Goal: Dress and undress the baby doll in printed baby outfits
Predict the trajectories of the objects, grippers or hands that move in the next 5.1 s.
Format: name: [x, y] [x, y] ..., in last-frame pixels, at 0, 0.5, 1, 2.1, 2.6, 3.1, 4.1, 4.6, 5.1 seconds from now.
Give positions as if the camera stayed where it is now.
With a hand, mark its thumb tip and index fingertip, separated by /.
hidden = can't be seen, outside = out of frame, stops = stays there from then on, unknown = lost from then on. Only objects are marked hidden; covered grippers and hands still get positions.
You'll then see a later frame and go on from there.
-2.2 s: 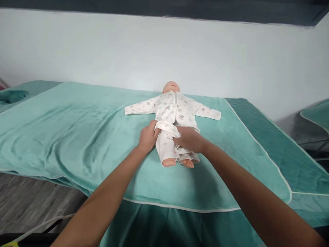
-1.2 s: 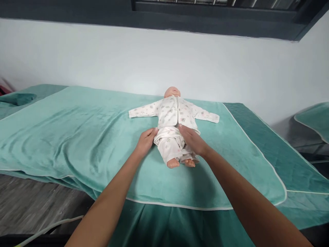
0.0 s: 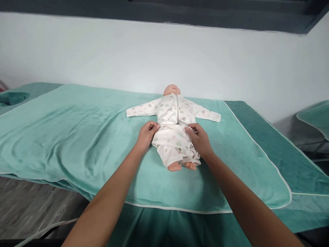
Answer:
white printed baby shirt: [175, 110] [175, 110] [177, 107] [202, 118] [201, 118] [201, 113] stops
left hand: [160, 126]/[157, 128] [167, 125]/[164, 121] [171, 118]/[171, 119] [131, 124]/[129, 124] [134, 126]/[132, 122] [159, 134]/[158, 135] [158, 134]/[154, 139] [158, 132]/[155, 137] [161, 132]/[160, 129]
right hand: [187, 128]/[188, 130] [187, 126]/[186, 125] [186, 119]/[186, 122] [218, 128]/[215, 125] [219, 128]/[216, 125] [194, 132]/[192, 134] [194, 129]/[193, 129] [194, 130]/[194, 132] [191, 134]/[193, 133]

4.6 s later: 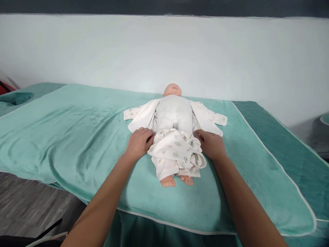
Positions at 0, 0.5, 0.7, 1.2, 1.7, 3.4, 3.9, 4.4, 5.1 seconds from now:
white printed baby pants: [176, 152] [176, 152] [176, 154] [176, 143] [170, 139] [170, 141] [169, 140] [167, 139] [171, 140]
left hand: [154, 136]/[151, 141] [157, 137]/[157, 133] [158, 139]/[156, 137] [157, 120]/[153, 122] [154, 112]/[151, 115] [161, 113]/[161, 116] [160, 109]/[164, 115] [160, 106]/[164, 115] [159, 107]/[167, 110]
right hand: [195, 134]/[195, 137] [190, 140]/[193, 138] [191, 142]/[195, 140] [196, 121]/[200, 124] [186, 109]/[189, 110] [185, 118]/[187, 120] unknown

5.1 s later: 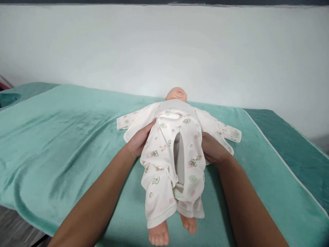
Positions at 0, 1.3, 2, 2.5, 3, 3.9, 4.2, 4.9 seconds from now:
white printed baby pants: [172, 163] [175, 161] [174, 165] [173, 163] [173, 163] [173, 170] [173, 169] [175, 159]
left hand: [159, 119]/[169, 122] [163, 136]/[165, 128] unknown
right hand: [185, 139]/[182, 141] [186, 129]/[187, 129] [184, 129]/[188, 128] [187, 125]/[187, 122] [186, 126]/[185, 123] [189, 128]/[191, 126] [187, 127]/[189, 126] [188, 111]/[190, 112]

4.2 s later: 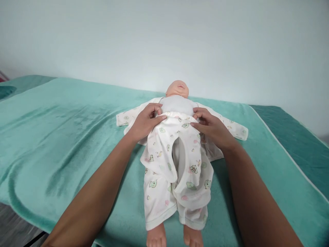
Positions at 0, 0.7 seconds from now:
white printed baby pants: [175, 167] [177, 156]
left hand: [165, 116]/[160, 117] [163, 100]/[159, 102]
right hand: [190, 123]/[193, 122] [191, 105]/[194, 107]

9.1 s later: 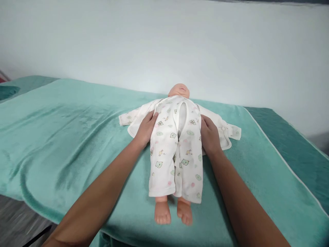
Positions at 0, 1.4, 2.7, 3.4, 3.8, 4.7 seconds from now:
white printed baby pants: [176, 147] [175, 151] [179, 151] [177, 161] [175, 151] [174, 154]
right hand: [200, 117]/[194, 117] [173, 221]/[163, 225] [215, 217]/[212, 220] [213, 143]/[208, 144] [186, 99]/[188, 104] [196, 124]/[194, 113]

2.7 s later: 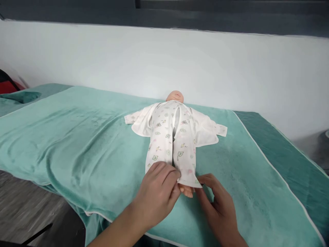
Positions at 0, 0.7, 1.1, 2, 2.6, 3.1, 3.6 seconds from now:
white printed baby pants: [173, 141] [171, 148] [171, 144] [171, 147] [169, 143] stops
left hand: [176, 180]/[182, 180] [161, 116]/[164, 115] [170, 102]/[166, 105] [158, 113]/[162, 107] [156, 141]/[160, 132] [156, 136]/[156, 133] [145, 144]/[147, 147]
right hand: [197, 184]/[195, 185] [198, 133]/[195, 135] [180, 102]/[182, 107] [188, 122]/[187, 114] [181, 143]/[179, 143] [184, 146]/[177, 146] [189, 152]/[185, 156]

